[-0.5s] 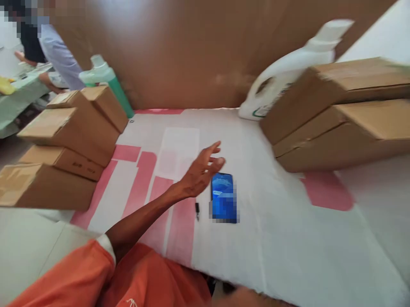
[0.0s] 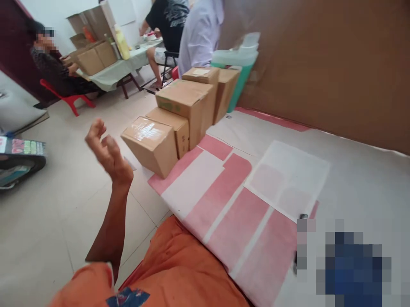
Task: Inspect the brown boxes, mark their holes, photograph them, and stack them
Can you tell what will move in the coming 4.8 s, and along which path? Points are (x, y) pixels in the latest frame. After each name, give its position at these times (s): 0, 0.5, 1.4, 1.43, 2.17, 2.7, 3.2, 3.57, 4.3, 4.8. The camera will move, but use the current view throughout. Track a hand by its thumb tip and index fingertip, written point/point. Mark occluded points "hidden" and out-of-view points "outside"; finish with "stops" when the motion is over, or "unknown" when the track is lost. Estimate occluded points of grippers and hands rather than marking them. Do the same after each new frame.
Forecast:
taped brown box with corner hole: (151, 147) (152, 151) (246, 186) (247, 186) (297, 216) (274, 204) (258, 284) (251, 287) (263, 300) (260, 294)
black and clear pen: (299, 242) (299, 242) (299, 242) (299, 242) (299, 242) (299, 242) (299, 242) (299, 242) (299, 242) (308, 238)
left hand: (112, 139)/(104, 120) (123, 150)/(147, 145) (216, 198)/(217, 176) (217, 198)/(215, 174) (257, 208)/(256, 172) (247, 177)/(231, 180) (243, 228)/(224, 210) (294, 239)/(276, 194) (313, 273)/(285, 245) (291, 257)/(276, 231)

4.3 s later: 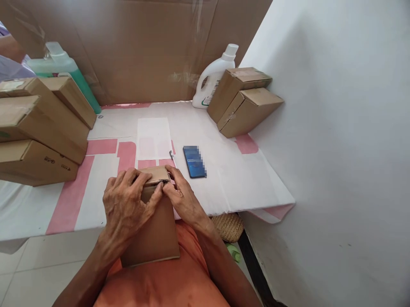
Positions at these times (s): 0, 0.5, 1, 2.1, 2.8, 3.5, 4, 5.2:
taped brown box with corner hole: (152, 218) (145, 218) (136, 218) (134, 217) (142, 216) (135, 222) (131, 229) (141, 218)
black and clear pen: (173, 159) (175, 165) (174, 163) (197, 189) (171, 161) stops
black smartphone: (194, 162) (194, 162) (194, 162) (194, 162) (194, 162) (193, 169) (169, 201) (191, 159)
left hand: (159, 181)/(150, 179) (151, 183)/(144, 176) (149, 182)/(143, 175) (151, 185)/(145, 175) (147, 182)/(141, 172) (146, 183)/(140, 175) (149, 188)/(145, 178) (150, 181)/(143, 172)
right hand: (162, 184)/(158, 169) (173, 172)/(176, 174) (175, 168)/(179, 171) (173, 183)/(170, 187) (168, 164)/(172, 168) (186, 174)/(189, 174) (161, 228)/(158, 210) (191, 156)/(191, 162)

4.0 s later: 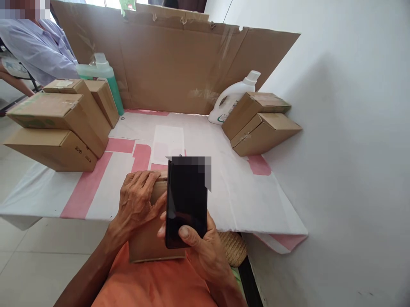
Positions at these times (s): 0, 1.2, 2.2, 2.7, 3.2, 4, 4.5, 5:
taped brown box with corner hole: (154, 220) (160, 214) (164, 174) (138, 161) (288, 176) (300, 148) (281, 151) (281, 151)
flat brown box with white label: (54, 150) (54, 150) (54, 150) (54, 150) (54, 150) (54, 150) (54, 150) (111, 157)
black smartphone: (187, 203) (203, 169) stops
left hand: (165, 188)/(162, 179) (166, 182)/(160, 174) (125, 176)/(128, 171) (123, 180)/(131, 171) (253, 183)/(253, 177) (277, 165)/(268, 156) (11, 141)/outside unknown
right hand: (180, 225)/(175, 209) (203, 167)/(202, 173) (200, 188)/(180, 186) (155, 172)/(154, 167) (278, 197)/(276, 191) unknown

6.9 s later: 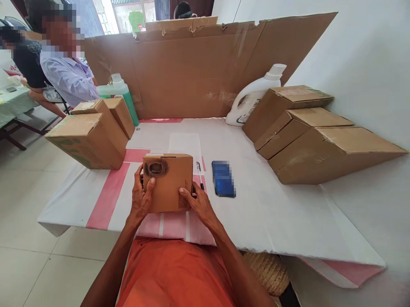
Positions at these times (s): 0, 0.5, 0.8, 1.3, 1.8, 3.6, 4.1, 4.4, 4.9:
flat brown box with white label: (167, 183) (162, 229) (164, 230) (183, 226) (186, 228) (182, 226) (191, 226) (195, 216) (200, 217)
black and clear pen: (200, 176) (200, 176) (200, 176) (202, 177) (209, 208) (200, 169) stops
black smartphone: (223, 179) (223, 179) (223, 179) (223, 179) (223, 179) (222, 176) (243, 195) (252, 206) (229, 206)
left hand: (152, 178)/(143, 166) (149, 213)/(138, 198) (153, 198)/(141, 181) (173, 204)/(160, 182) (179, 218)/(168, 181) (173, 210)/(157, 182) (180, 221)/(173, 203) (183, 216)/(172, 197) (179, 219)/(171, 201)
right hand: (180, 185)/(180, 181) (157, 201)/(176, 181) (161, 200)/(177, 184) (200, 178)/(202, 180) (184, 202)/(182, 199) (211, 181)/(224, 176) (233, 198)/(231, 195) (243, 220)/(232, 211) unknown

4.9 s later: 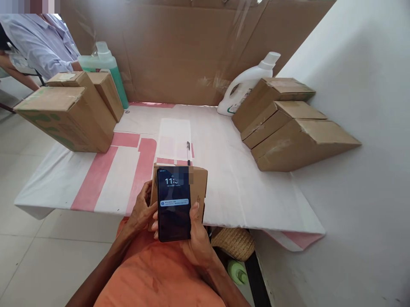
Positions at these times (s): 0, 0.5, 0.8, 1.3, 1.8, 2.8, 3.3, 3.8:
flat brown box with white label: (186, 196) (172, 200) (171, 193) (165, 190) (173, 228) (345, 200) (342, 168) (315, 167)
black smartphone: (213, 186) (197, 187) (209, 161) stops
left hand: (166, 198)/(160, 183) (163, 196)/(156, 183) (158, 189)/(151, 178) (138, 183)/(142, 175) unknown

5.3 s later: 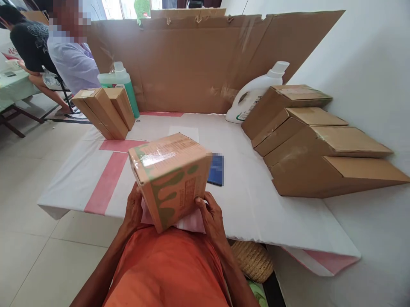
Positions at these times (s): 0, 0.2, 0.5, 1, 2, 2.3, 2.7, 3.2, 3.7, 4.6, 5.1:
brown box with green coconut print: (172, 177) (160, 183) (149, 180) (147, 185) (149, 173) (164, 164) (166, 161) (151, 215) (153, 207) (174, 220) (179, 221)
left hand: (140, 186)/(147, 189) (130, 189)/(137, 202) unknown
right hand: (196, 197)/(192, 196) (197, 192)/(187, 191) (183, 197)/(176, 190) (190, 193)/(173, 183) unknown

